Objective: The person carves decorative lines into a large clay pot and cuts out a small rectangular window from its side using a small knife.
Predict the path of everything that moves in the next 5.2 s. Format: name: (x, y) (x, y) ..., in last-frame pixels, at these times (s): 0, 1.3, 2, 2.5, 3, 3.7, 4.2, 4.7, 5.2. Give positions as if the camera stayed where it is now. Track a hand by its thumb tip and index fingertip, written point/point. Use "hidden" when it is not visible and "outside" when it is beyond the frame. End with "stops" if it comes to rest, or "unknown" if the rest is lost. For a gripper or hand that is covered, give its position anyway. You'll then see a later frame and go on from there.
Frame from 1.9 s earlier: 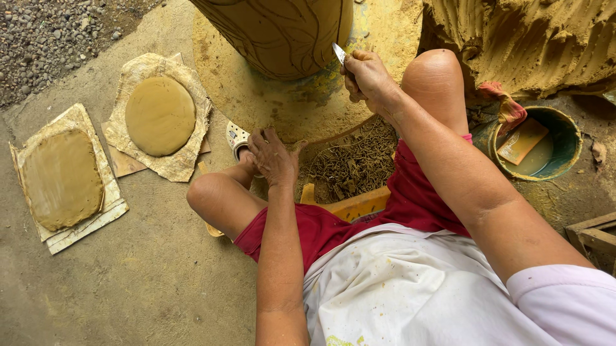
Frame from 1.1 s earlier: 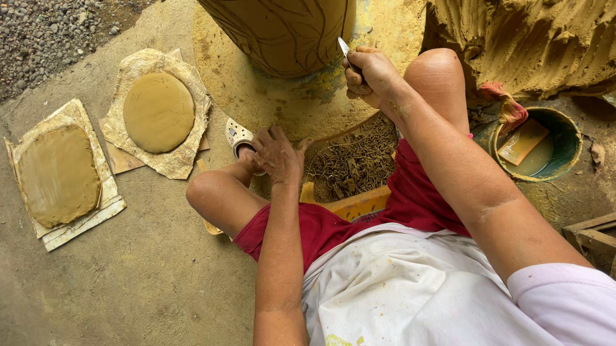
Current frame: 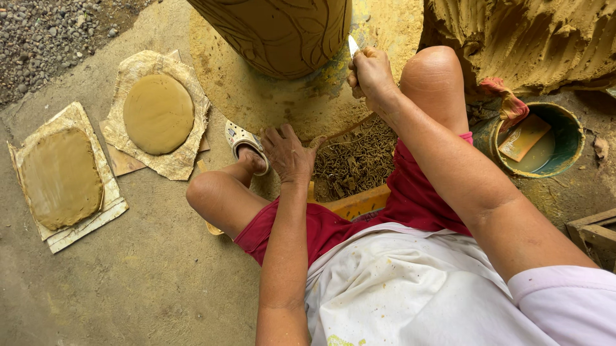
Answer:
small knife: (354, 48) (341, 57) (353, 54) (342, 65) (340, 68) (339, 70) (345, 61) (338, 59) (338, 57)
left hand: (325, 141)/(285, 128) (323, 141)/(282, 127) (317, 142)/(274, 127) (308, 142)/(267, 129) (307, 143)/(266, 130) (307, 144)/(266, 131) (325, 112)/(288, 94) (326, 115)/(291, 92) (326, 109)/(276, 83)
right hand: (354, 59)/(349, 65) (345, 66)/(341, 72) (358, 64)/(355, 73) (346, 74)/(345, 87) (343, 78)/(341, 84) (346, 79)/(344, 80) (347, 68)/(344, 74) (334, 59)/(332, 68) (336, 57)/(338, 71)

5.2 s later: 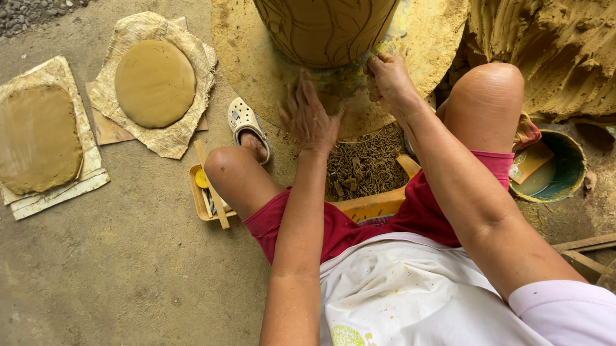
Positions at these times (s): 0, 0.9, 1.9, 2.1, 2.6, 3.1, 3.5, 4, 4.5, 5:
left hand: (348, 107)/(301, 72) (335, 103)/(303, 55) (349, 96)/(299, 57) (349, 97)/(299, 59) (346, 101)/(302, 59) (346, 102)/(302, 61) (350, 99)/(302, 60) (347, 102)/(305, 62) (349, 93)/(298, 62) (349, 95)/(298, 64)
right hand: (368, 54)/(368, 70) (359, 52)/(358, 64) (379, 62)/(377, 76) (378, 61)/(377, 76) (376, 58)/(378, 72) (363, 46)/(371, 62) (370, 55)/(369, 69) (360, 44)/(360, 63) (375, 64)/(373, 79) (373, 60)/(380, 66)

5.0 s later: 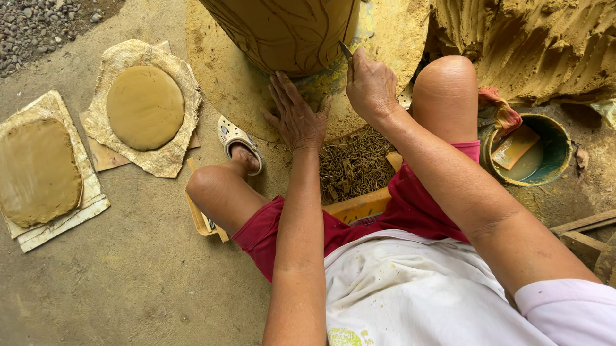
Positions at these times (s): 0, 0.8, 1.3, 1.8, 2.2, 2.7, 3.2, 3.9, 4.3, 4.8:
small knife: (346, 53) (347, 54) (346, 51) (351, 53) (352, 54) (350, 56) stops
left hand: (332, 98)/(278, 72) (333, 101)/(282, 70) (332, 101)/(279, 70) (331, 101)/(279, 69) (331, 102)/(281, 70) (330, 102)/(281, 69) (316, 106)/(284, 69) (335, 100)/(283, 73) stops
right hand: (351, 62)/(359, 67) (356, 68)/(360, 67) (363, 68)/(355, 72) (362, 72)/(359, 67) (358, 69)/(357, 67) (360, 68)/(360, 65) (357, 72)/(358, 67) (360, 69)/(358, 71) (361, 72)/(363, 79) (362, 71)/(362, 77)

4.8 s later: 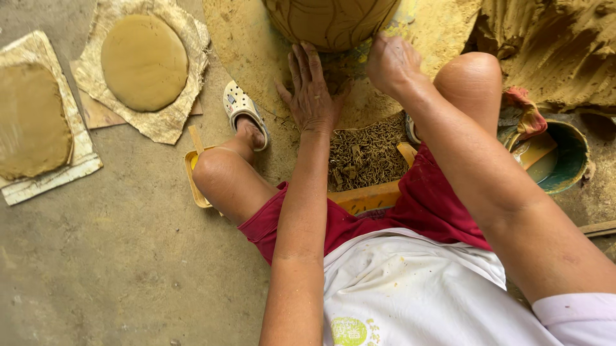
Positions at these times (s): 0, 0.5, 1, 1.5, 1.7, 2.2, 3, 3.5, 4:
small knife: (375, 37) (372, 46) (370, 42) (370, 40) (368, 39) (369, 35) (366, 42) (372, 60) (386, 23)
right hand: (384, 51)/(382, 58) (387, 63)/(385, 71) (377, 61)/(380, 65) (376, 60)/(379, 64) (378, 60)/(377, 62) (378, 53)/(377, 52) (374, 52)/(377, 50) (387, 70)/(387, 74) (414, 25)/(394, 23)

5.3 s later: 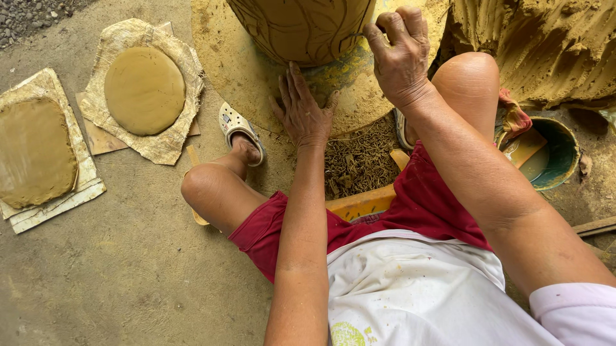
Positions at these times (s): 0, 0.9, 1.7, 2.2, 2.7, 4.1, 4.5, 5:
small knife: (361, 35) (361, 37) (373, 41) (362, 36) (361, 33) (411, 44) (368, 58) (351, 44)
small rectangular clay piece: (347, 44) (347, 44) (347, 44) (347, 44) (347, 44) hidden (360, 160) (358, 166)
left hand: (340, 96)/(290, 64) (340, 96)/(291, 64) (339, 94)/(293, 63) (342, 93)/(293, 62) (343, 94)/(293, 63) (367, 122)/(356, 89) (362, 159)/(355, 148) (320, 150)/(301, 118)
right hand: (383, 33)/(371, 29) (380, 32)/(374, 29) (385, 28)/(381, 30) (381, 33)/(372, 29) (384, 23)/(372, 25) (415, 53)/(413, 57) (388, 68)/(385, 73) (361, 60)/(361, 51)

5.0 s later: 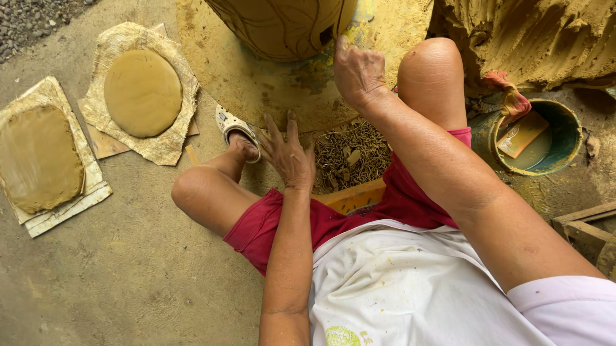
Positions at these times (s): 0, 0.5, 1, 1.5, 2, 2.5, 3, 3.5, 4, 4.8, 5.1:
small knife: (338, 38) (334, 50) (329, 49) (332, 54) (355, 139) (354, 139) (378, 42) (350, 10) (342, 2) stops
large carved clay pot: (286, 27) (286, 27) (286, 27) (286, 27) (286, 27) (286, 27) (286, 27) (272, 6) outside stops
left hand: (313, 146)/(292, 115) (305, 147)/(298, 122) (307, 140)/(298, 121) (316, 139)/(298, 123) (343, 145)/(343, 135) (343, 151)/(328, 159) (350, 143)/(359, 118) (322, 134)/(275, 103) stops
right hand: (350, 54)/(349, 45) (333, 54)/(337, 55) (324, 52)/(326, 59) (335, 54)/(332, 66) (357, 136)/(361, 146) (369, 128)/(373, 136) (387, 49)/(382, 49) (360, 25)/(366, 25) (351, 18)/(357, 22) stops

